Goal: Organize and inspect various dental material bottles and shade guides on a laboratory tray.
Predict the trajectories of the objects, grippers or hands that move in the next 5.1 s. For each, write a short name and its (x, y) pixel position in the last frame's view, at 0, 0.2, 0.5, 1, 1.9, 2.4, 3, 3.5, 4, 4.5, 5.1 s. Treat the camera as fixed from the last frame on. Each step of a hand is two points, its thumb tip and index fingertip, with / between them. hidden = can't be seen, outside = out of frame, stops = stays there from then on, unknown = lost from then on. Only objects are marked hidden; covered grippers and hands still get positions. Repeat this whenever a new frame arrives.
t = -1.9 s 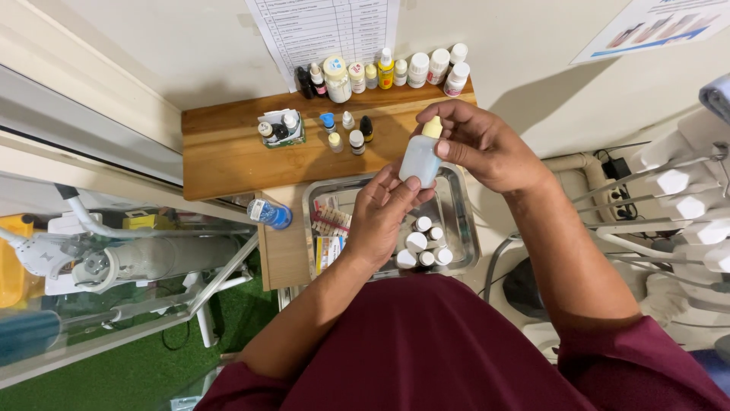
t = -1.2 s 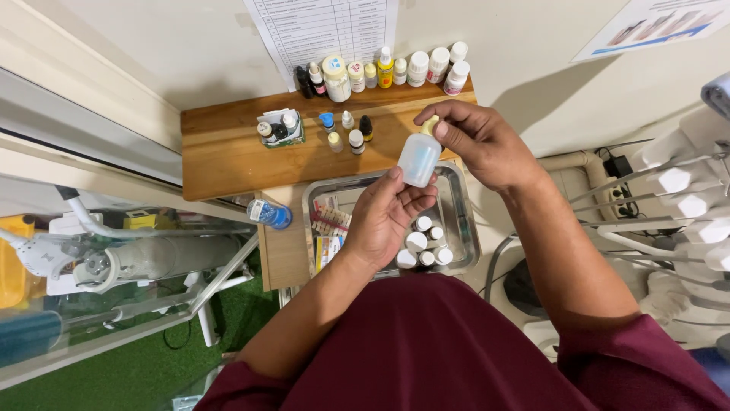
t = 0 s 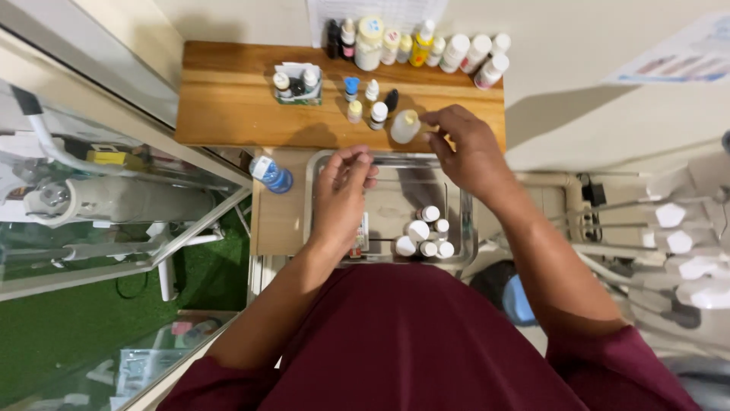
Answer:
brown bottle with red and white label: (428, 213) (428, 213) (426, 215) (441, 160) (454, 167) (467, 184) (468, 182) (477, 169) (477, 171) (474, 171) (467, 165)
left hand: (365, 159)/(367, 151) (373, 159)/(377, 151) (394, 161)/(397, 154) (440, 187)/(449, 162) (463, 198)/(479, 181) (477, 223)/(488, 184) (479, 222)/(489, 181) (492, 210)/(500, 173) (494, 214)/(501, 174) (484, 201)/(496, 165) (466, 182)/(497, 174)
right hand: (426, 137)/(424, 119) (453, 196)/(445, 186) (434, 224)/(424, 210) (475, 152)/(467, 138) (495, 147)/(474, 132) (520, 160)/(494, 145) (520, 156)/(494, 144) (535, 142)/(505, 129) (540, 145)/(511, 132) (535, 151)/(513, 134) (536, 154)/(510, 130)

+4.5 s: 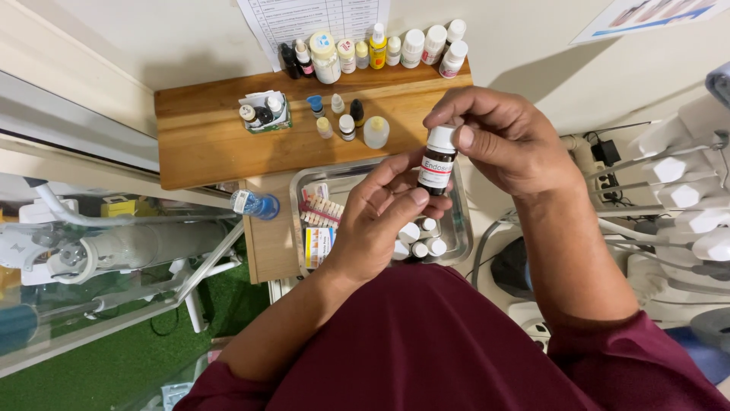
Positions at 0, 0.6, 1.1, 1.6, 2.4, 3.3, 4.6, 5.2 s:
brown bottle with red and white label: (438, 160) (429, 156) (432, 151) (428, 148) (424, 145) (413, 134) (373, 103) (373, 103)
brown bottle with teal label: (428, 225) (428, 225) (428, 225) (428, 225) (428, 225) (428, 225) (416, 223) (402, 167)
left hand: (422, 193)/(434, 154) (403, 178)/(438, 163) (401, 175)/(434, 179) (406, 175)/(434, 164) (403, 171)/(435, 161) (397, 181)/(387, 152) (382, 190)/(377, 168) (413, 198)/(404, 155)
right hand: (460, 135)/(438, 122) (456, 139)/(434, 118) (458, 132)/(435, 117) (449, 126)/(431, 116) (448, 118)/(422, 110) (419, 138)/(414, 111) (431, 231)/(412, 223) (417, 170)/(412, 149)

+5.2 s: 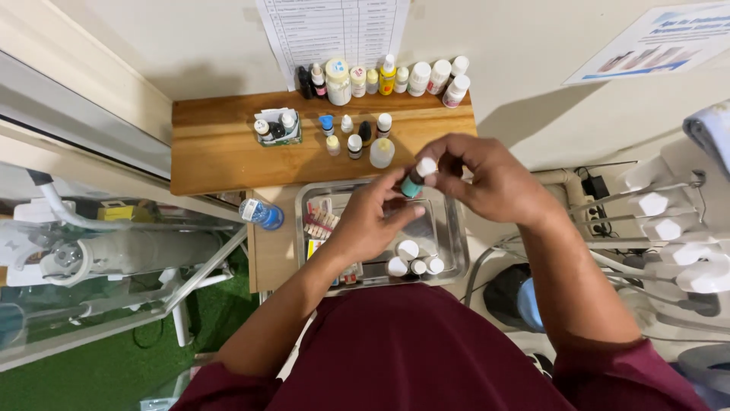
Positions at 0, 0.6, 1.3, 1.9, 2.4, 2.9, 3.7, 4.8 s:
brown bottle with teal label: (417, 178) (417, 141) (436, 145) (452, 192) (456, 192) (440, 231) (452, 209) (425, 192)
left hand: (422, 210)/(415, 170) (417, 168)/(417, 143) (427, 174)/(431, 147) (455, 214)/(449, 179) (455, 218)/(442, 186) (445, 259)/(436, 234) (459, 229)/(452, 203) (420, 213)/(418, 190)
right hand: (429, 184)/(425, 164) (431, 123)/(415, 109) (457, 131)/(443, 112) unknown

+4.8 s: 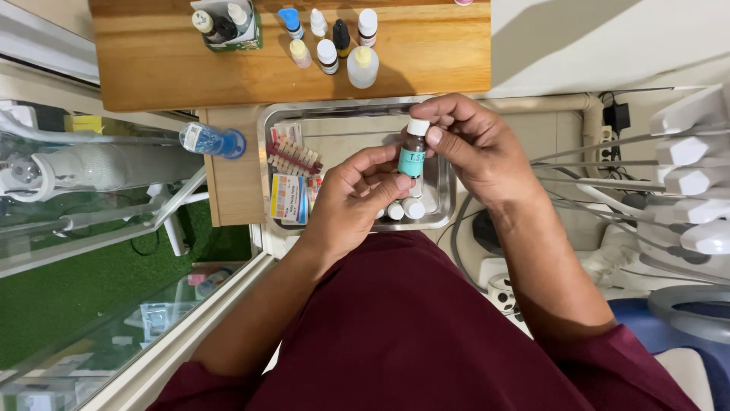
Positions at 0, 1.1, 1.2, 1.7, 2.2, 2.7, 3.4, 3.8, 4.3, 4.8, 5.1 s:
brown bottle with teal label: (413, 152) (411, 120) (409, 114) (400, 14) (342, 17) stops
small white jar with orange label: (391, 192) (391, 192) (391, 192) (391, 192) (391, 192) (391, 192) (392, 165) (403, 105) (428, 106) (422, 96) (421, 93)
white round jar lid: (392, 191) (392, 191) (392, 191) (392, 191) (392, 191) (392, 191) (393, 161) (408, 93) (425, 94) (425, 78) (424, 76)
left hand: (402, 183)/(404, 152) (399, 149)/(399, 119) (398, 143)/(398, 113) (358, 138)/(356, 112) (290, 146)/(289, 126) (293, 140)/(292, 118) (352, 132)/(353, 112) (385, 120)/(398, 92) (410, 127)/(417, 86) (411, 129)/(402, 92) (410, 126)/(398, 90)
right hand: (428, 134)/(418, 114) (418, 120)/(418, 91) (414, 115)/(414, 83) (396, 11)/outside (333, 8)/outside (353, 39)/(344, 19) (403, 184)/(376, 163) (412, 135)/(401, 89) (441, 132)/(424, 85) (442, 108)/(428, 83) (441, 102)/(428, 76)

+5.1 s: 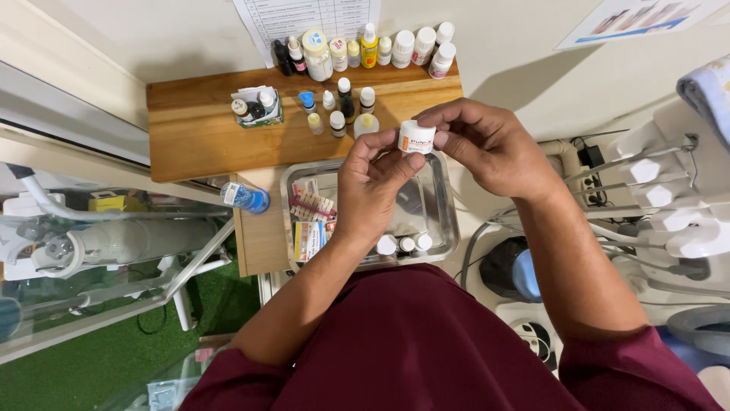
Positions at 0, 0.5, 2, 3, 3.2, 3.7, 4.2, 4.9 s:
small white jar with orange label: (416, 142) (433, 162) (444, 172) (440, 172) (440, 170) (433, 172) (430, 173) (433, 181)
white round jar lid: (417, 128) (435, 147) (447, 157) (443, 156) (445, 155) (438, 164) (440, 168) (439, 174)
left hand: (414, 160)/(401, 136) (417, 166)/(414, 134) (451, 185)/(445, 150) (438, 184)/(434, 150) (441, 186)/(437, 143) (442, 189)/(439, 142) (419, 178)/(436, 147) (406, 171)/(425, 179)
right hand: (436, 138)/(424, 122) (457, 157)/(441, 141) (461, 180)/(462, 151) (458, 183)/(463, 153) (456, 186)/(464, 155) (448, 193)/(463, 166) (439, 184)/(452, 146) (440, 205)/(434, 155)

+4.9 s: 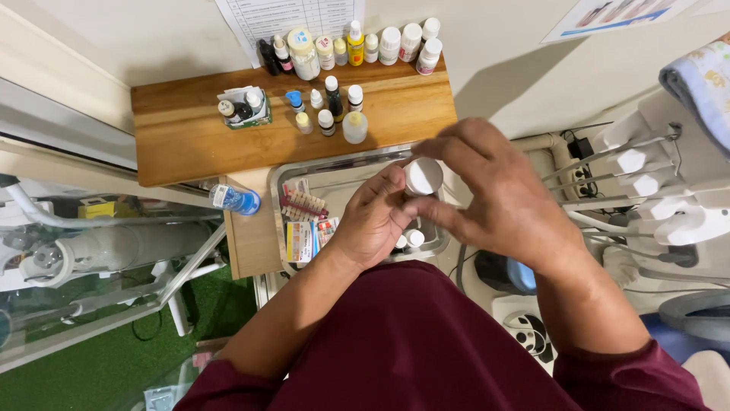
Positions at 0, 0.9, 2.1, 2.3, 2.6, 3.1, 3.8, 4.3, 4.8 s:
small white jar with orange label: (420, 183) (417, 183) (404, 175) (404, 171) (397, 163) (401, 178) (401, 201) (404, 205) (409, 204)
white round jar lid: (424, 176) (444, 164) (437, 167) (439, 166) (438, 162) (429, 167) (435, 187) (405, 203) (409, 192)
left hand: (391, 175)/(410, 182) (388, 177)/(421, 167) (378, 174)/(403, 148) (379, 174)/(404, 148) (374, 168)/(398, 149) (373, 177)/(398, 158) (376, 203)/(404, 177) (383, 199)/(409, 182) (398, 210)/(409, 183)
right hand: (423, 210)/(415, 160) (454, 186)/(442, 140) (445, 190)/(433, 147) (445, 191)/(434, 147) (445, 187)/(433, 143) (434, 192)/(426, 145) (440, 209)/(426, 163) (428, 212)/(391, 193) (407, 197)/(434, 188)

